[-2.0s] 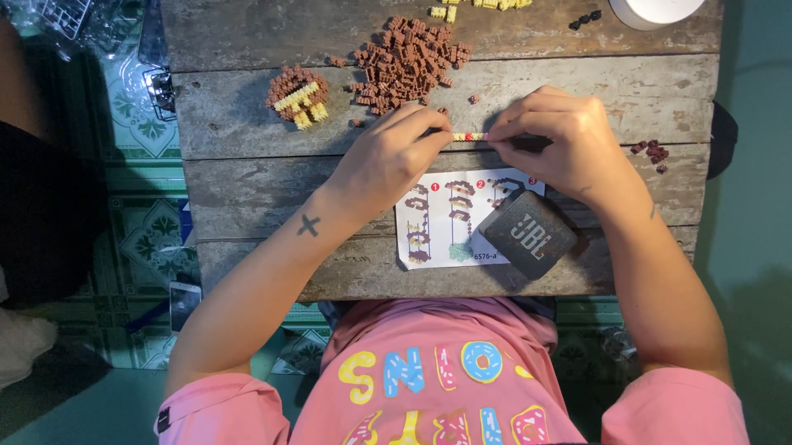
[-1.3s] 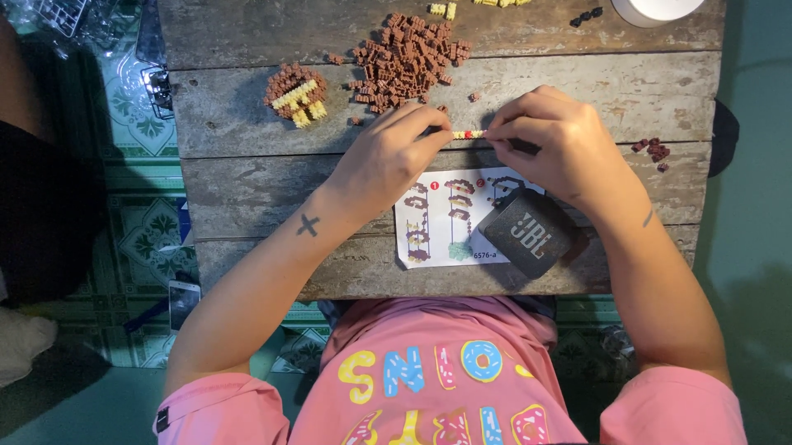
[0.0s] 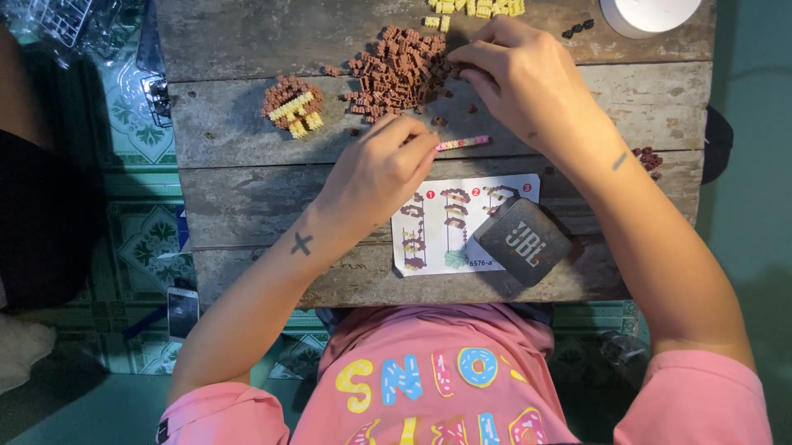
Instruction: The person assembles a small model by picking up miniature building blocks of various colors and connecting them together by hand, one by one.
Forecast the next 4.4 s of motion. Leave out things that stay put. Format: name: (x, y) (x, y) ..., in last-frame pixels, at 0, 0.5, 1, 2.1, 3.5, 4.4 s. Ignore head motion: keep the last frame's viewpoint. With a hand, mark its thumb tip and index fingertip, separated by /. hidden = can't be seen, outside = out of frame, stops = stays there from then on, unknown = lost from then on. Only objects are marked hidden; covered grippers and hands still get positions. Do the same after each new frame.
pink, yellow and red block strip with brown blocks: (462, 143) (447, 191) (442, 223) (438, 222) (436, 220) (443, 221)
left hand: (433, 150)/(434, 144) (414, 192)/(414, 189) (426, 214)/(421, 209) (442, 227)/(429, 199) (447, 229)/(429, 194) (428, 214)/(426, 203)
right hand: (472, 70)/(453, 52) (472, 67)/(464, 61) (469, 77)/(464, 67) (475, 166)/(478, 162) (450, 205)/(453, 205) (461, 105)/(455, 105)

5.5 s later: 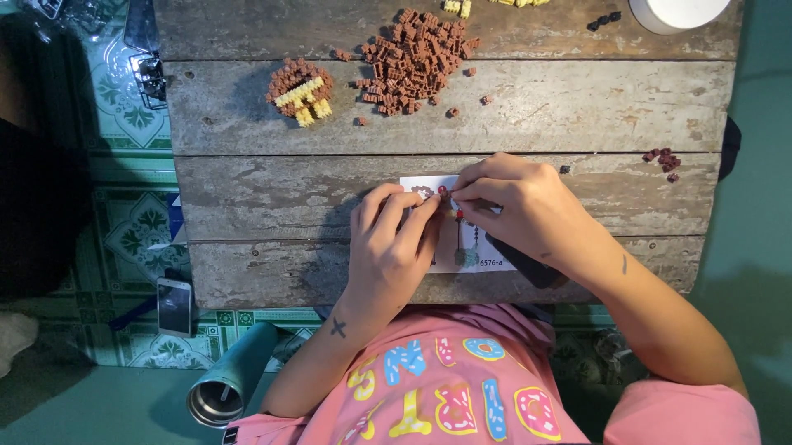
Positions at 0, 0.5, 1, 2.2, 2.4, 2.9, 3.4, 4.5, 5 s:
right hand: (458, 202)/(461, 199) (459, 202)/(463, 198) (457, 199)/(460, 200) (478, 110)/(472, 112) (504, 161)/(497, 158) (491, 190)/(485, 189) (467, 195)/(467, 192) (465, 201)/(466, 197) (461, 203)/(460, 197)

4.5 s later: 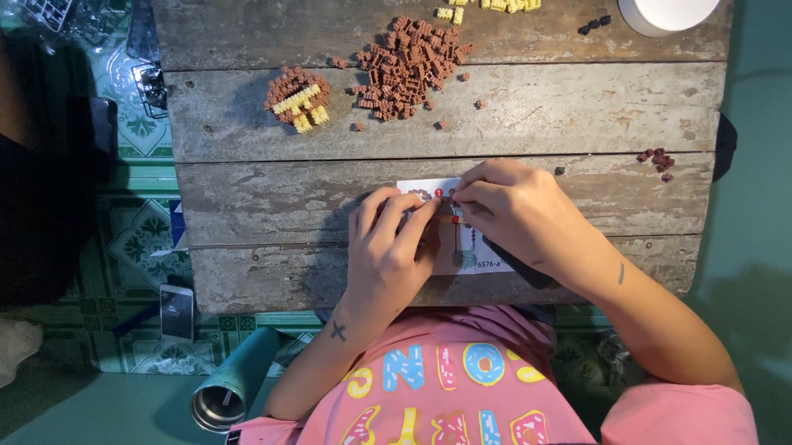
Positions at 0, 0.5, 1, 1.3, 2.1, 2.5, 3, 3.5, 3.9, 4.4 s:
left hand: (432, 223)/(435, 203) (437, 222)/(437, 204) (427, 216)/(445, 197) (414, 218)/(450, 200) (433, 222)/(444, 199) (433, 220)/(443, 199) (436, 223)/(447, 197) (433, 227)/(444, 198) (420, 220)/(435, 201) (420, 221)/(437, 199)
right hand: (462, 203)/(463, 199) (459, 205)/(457, 199) (483, 47)/(473, 46) (498, 105)/(482, 106) (472, 201)/(474, 198) (467, 203)/(467, 198) (467, 205)/(466, 200) (471, 204)/(466, 205) (442, 84)/(452, 81) (470, 86)/(460, 91)

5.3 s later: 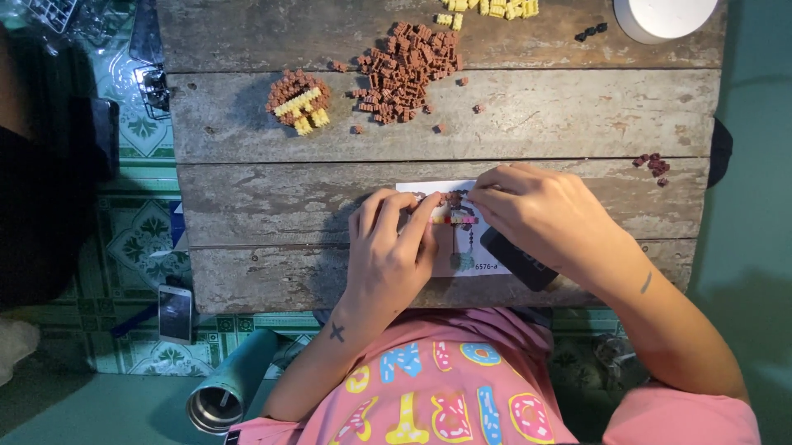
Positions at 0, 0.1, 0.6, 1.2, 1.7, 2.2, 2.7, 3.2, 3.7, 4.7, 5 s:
left hand: (427, 222)/(437, 199) (427, 221)/(438, 198) (426, 223)/(436, 197) (427, 228)/(419, 176) (406, 227)/(420, 204) (423, 225)/(434, 202) (431, 219)/(437, 207) (432, 227)/(434, 204) (435, 225)/(433, 202) (436, 228)/(435, 202) (434, 220)/(434, 201)
right hand: (481, 202)/(482, 203) (481, 201)/(480, 203) (472, 206)/(474, 208) (470, 209)/(471, 211) (427, 114)/(426, 104) (440, 112)/(438, 105) (500, 168)/(494, 165) (470, 206)/(473, 204) (462, 210)/(465, 208) (461, 207)/(464, 206) (446, 161)/(450, 156)

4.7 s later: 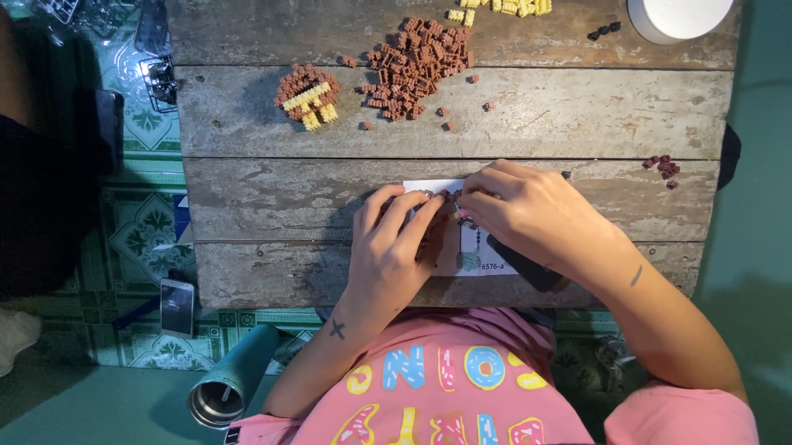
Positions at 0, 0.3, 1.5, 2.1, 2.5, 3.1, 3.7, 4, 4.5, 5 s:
left hand: (443, 226)/(444, 200) (441, 219)/(442, 199) (435, 219)/(440, 197) (426, 212)/(440, 196) (430, 210)/(440, 194) (427, 213)/(440, 193) (430, 212)/(439, 194) (432, 213)/(439, 193) stops
right hand: (470, 206)/(472, 205) (456, 159)/(460, 155) (485, 194)/(484, 195) (503, 191)/(502, 192) (476, 211)/(479, 212) (475, 212)/(478, 214) (476, 209)/(477, 212) (475, 213)/(473, 210) (475, 218)/(476, 217) (500, 184)/(497, 177)

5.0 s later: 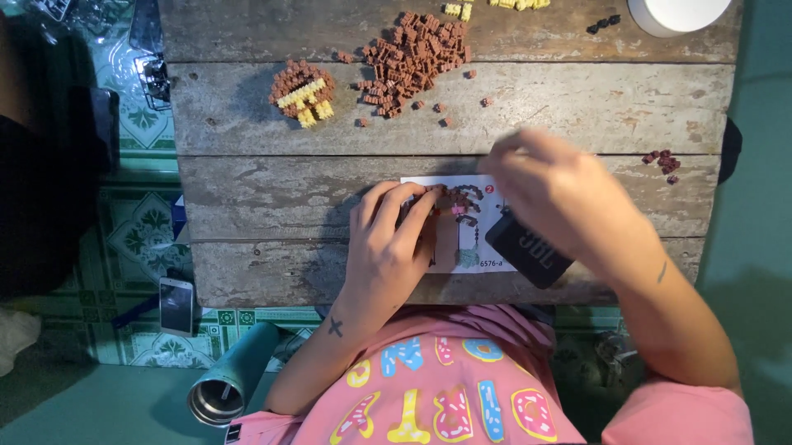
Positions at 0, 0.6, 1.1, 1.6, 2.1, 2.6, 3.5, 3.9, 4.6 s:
pink, yellow and red block strip with brown blocks: (442, 208) (439, 211) (429, 202) (439, 206) (442, 207) (446, 200) (446, 194) (449, 190) (465, 156)
left hand: (429, 217)/(435, 193) (422, 218)/(437, 189) (435, 210)/(441, 183) (457, 215)/(448, 183) (460, 212)/(451, 181) (458, 207)/(463, 182) (462, 214)/(471, 163) (437, 217)/(451, 158) (300, 109)/(285, 58)
right hand: (498, 180)/(494, 173) (504, 124)/(495, 130) (478, 188)/(478, 178) (476, 193)/(477, 187) (477, 190)/(475, 180) (485, 189)/(478, 170) (484, 182)/(484, 176) (468, 199)/(466, 189) (479, 167)/(486, 162)

